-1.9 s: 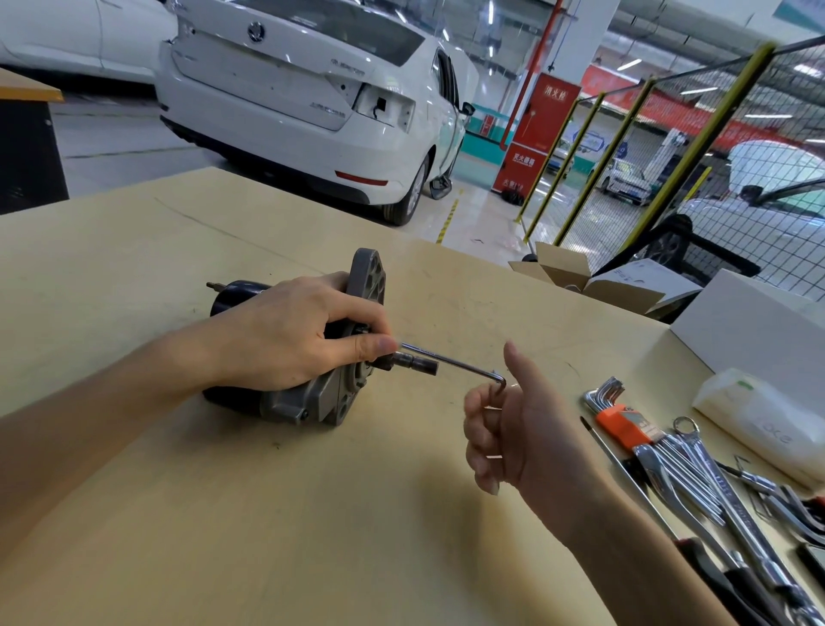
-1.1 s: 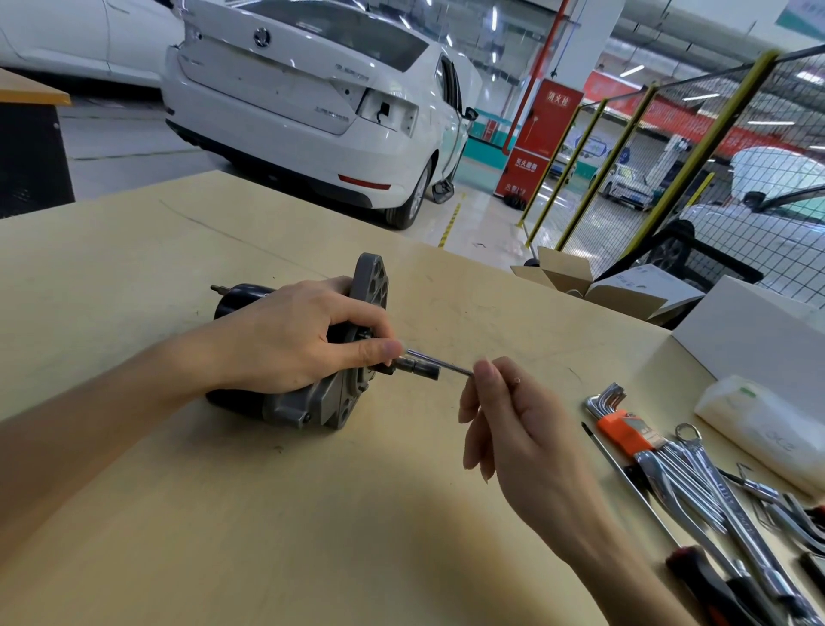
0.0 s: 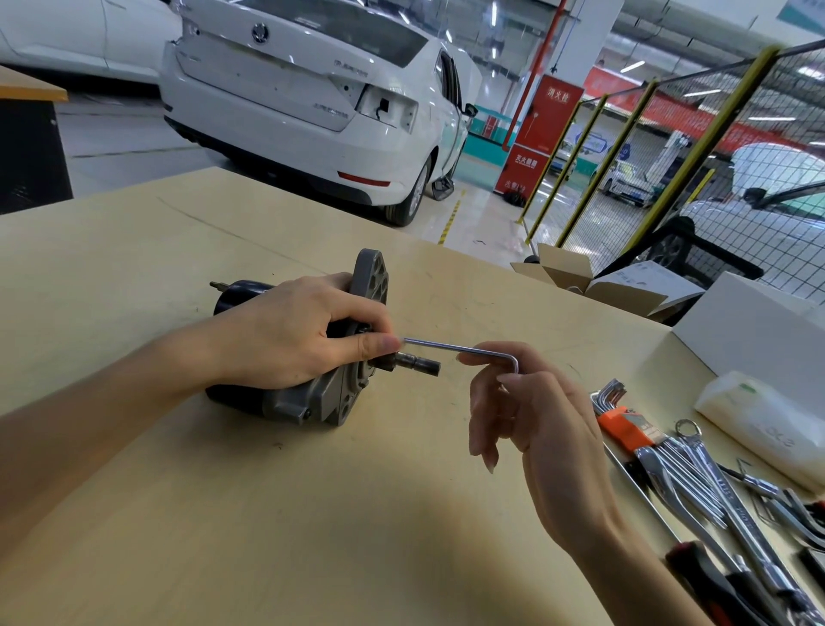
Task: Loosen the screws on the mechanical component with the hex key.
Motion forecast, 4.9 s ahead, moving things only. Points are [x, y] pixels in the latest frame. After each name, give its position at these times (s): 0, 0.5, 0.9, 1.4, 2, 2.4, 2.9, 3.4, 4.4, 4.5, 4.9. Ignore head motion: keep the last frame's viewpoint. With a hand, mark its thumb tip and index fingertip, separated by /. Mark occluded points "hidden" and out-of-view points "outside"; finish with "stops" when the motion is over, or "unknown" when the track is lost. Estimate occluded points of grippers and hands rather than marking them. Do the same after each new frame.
silver hex key: [455, 347] [453, 352] [453, 351] [454, 356] [456, 344] [455, 348] [454, 352] [455, 344] [454, 354] [452, 355] [452, 364]
right hand: [503, 383]/[456, 372] [500, 376]/[450, 366] [495, 352]/[462, 339] [511, 330]/[474, 403] [503, 386]/[455, 383] [507, 351]/[465, 363] [506, 353]/[469, 398] [504, 379]/[466, 385] [516, 334]/[463, 410] [504, 343]/[458, 418] [479, 367]/[454, 406]

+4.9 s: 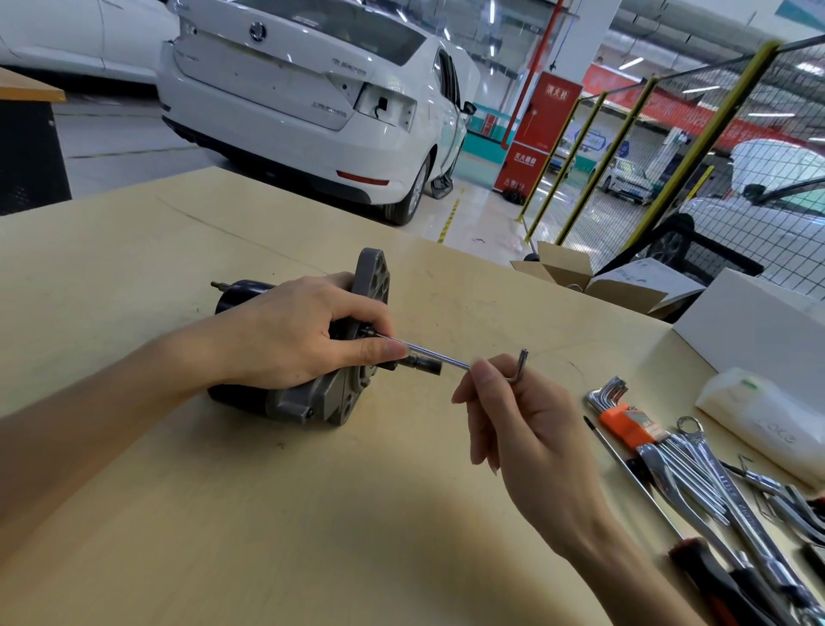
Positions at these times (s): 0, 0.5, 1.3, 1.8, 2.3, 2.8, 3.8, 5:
silver hex key: [455, 363] [459, 360] [447, 358] [455, 349] [454, 346] [457, 341] [455, 348] [457, 351]
right hand: [483, 366]/[458, 405] [507, 358]/[465, 396] [469, 345]/[476, 409] [488, 377]/[458, 382] [494, 344]/[473, 373] [515, 330]/[500, 406] [496, 343]/[469, 367] [491, 360]/[470, 408]

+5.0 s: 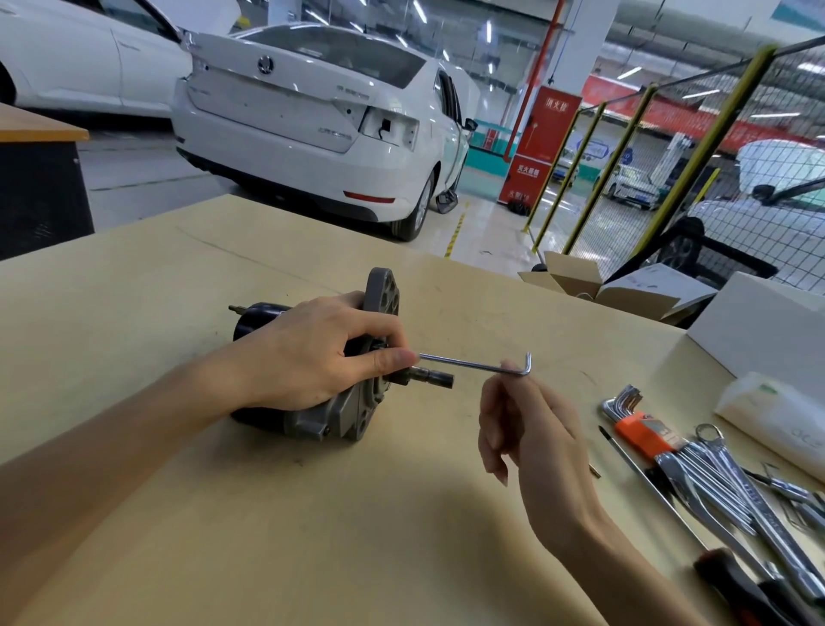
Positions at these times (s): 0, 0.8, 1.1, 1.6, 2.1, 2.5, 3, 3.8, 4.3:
right hand: [502, 371]/[483, 419] [502, 364]/[486, 397] [496, 360]/[481, 387] [507, 397]/[466, 395] [515, 349]/[479, 380] [531, 347]/[492, 407] [509, 358]/[485, 394] [523, 368]/[504, 402] [519, 391]/[481, 386]

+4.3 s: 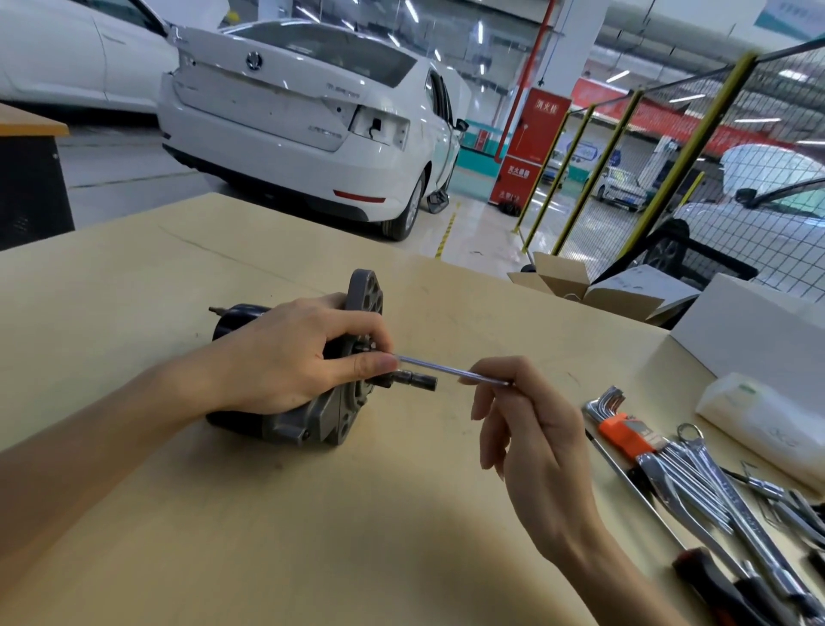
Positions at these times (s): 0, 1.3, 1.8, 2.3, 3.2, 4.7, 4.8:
left hand: [394, 361]/[393, 366] [395, 356]/[393, 373] [393, 361]/[392, 372] [395, 364]/[393, 371] [395, 354]/[393, 375] [383, 368]/[376, 361] [383, 366]/[374, 354]
right hand: [503, 393]/[464, 388] [489, 386]/[451, 384] [487, 365]/[481, 370] [506, 358]/[462, 430] [498, 386]/[461, 380] [504, 349]/[479, 380] [508, 348]/[483, 381]

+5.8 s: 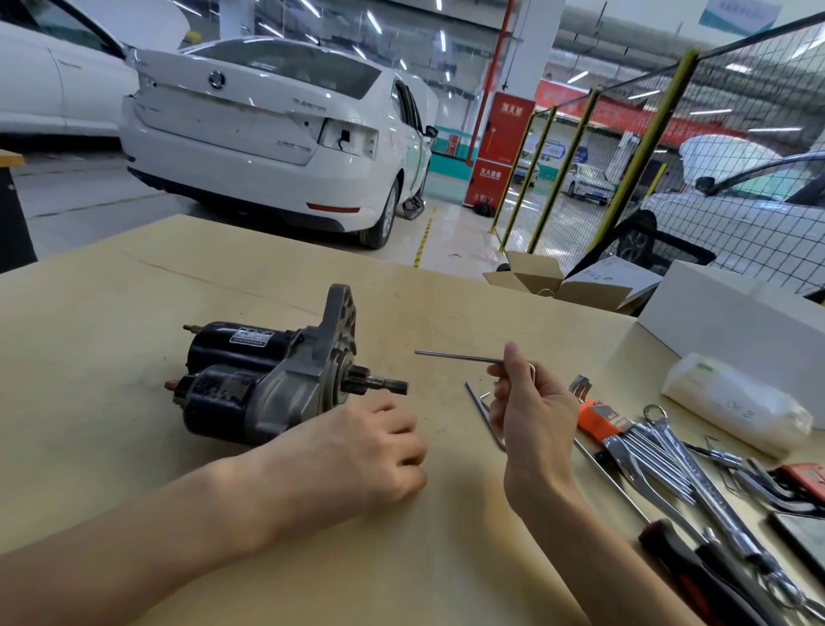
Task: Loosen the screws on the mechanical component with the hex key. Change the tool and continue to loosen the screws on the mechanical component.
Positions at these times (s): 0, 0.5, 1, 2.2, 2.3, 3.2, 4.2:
silver hex key: [474, 358] [424, 397] [415, 426] stops
thin silver hex key: [492, 416] [492, 416] [492, 416] [526, 457] [510, 399] [502, 441] [470, 460]
left hand: [391, 470]/[399, 485] [326, 323]/[313, 317] [310, 374]/[326, 331] [317, 369]/[327, 336] [316, 369]/[327, 334] [315, 368]/[323, 324] [314, 368]/[324, 326]
right hand: [509, 343]/[487, 374] [438, 393]/[445, 414] [495, 398]/[507, 411] [501, 414]/[514, 425] [500, 384]/[512, 397] [489, 396]/[494, 395] [487, 402]/[506, 430]

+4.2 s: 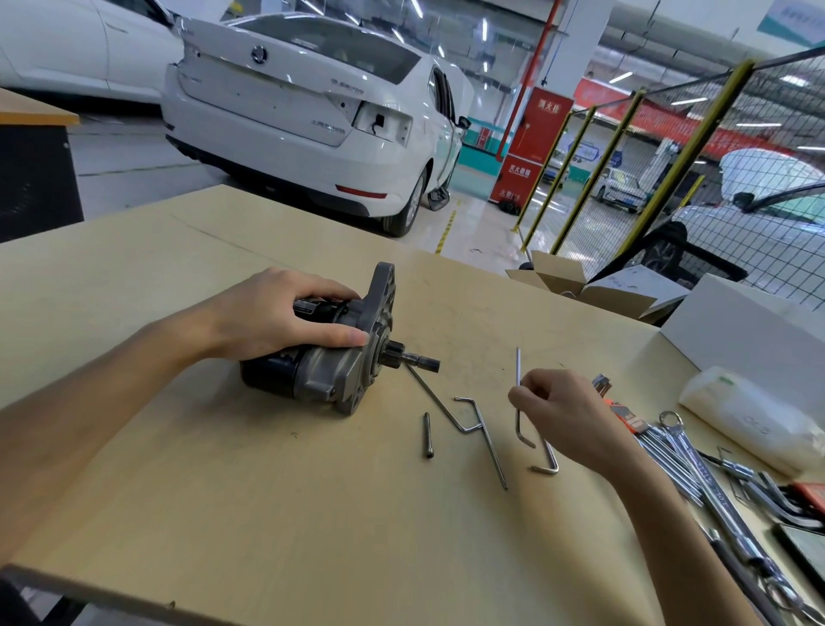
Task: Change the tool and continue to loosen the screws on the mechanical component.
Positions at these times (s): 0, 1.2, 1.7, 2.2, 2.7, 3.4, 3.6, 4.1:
thin silver hex key: [489, 441] [489, 441] [499, 439] [446, 368] [356, 338] [389, 326] [408, 350] [404, 334]
medium silver hex key: [518, 398] [494, 416] stops
thick silver hex key: [547, 447] [542, 433] stops
left hand: [359, 337]/[365, 301] [359, 335]/[365, 299] [359, 335]/[365, 299] [359, 338]/[365, 305] [322, 410]/[339, 324] [344, 369]/[333, 353] [351, 368]/[350, 349] [355, 403]/[335, 316]
right hand: [510, 388]/[526, 416] [522, 378]/[528, 397] [487, 430]/[507, 444] [437, 372]/[409, 364] [366, 348]/[359, 347] [350, 334]/[351, 405] [348, 349]/[357, 406] [377, 352]/[388, 403]

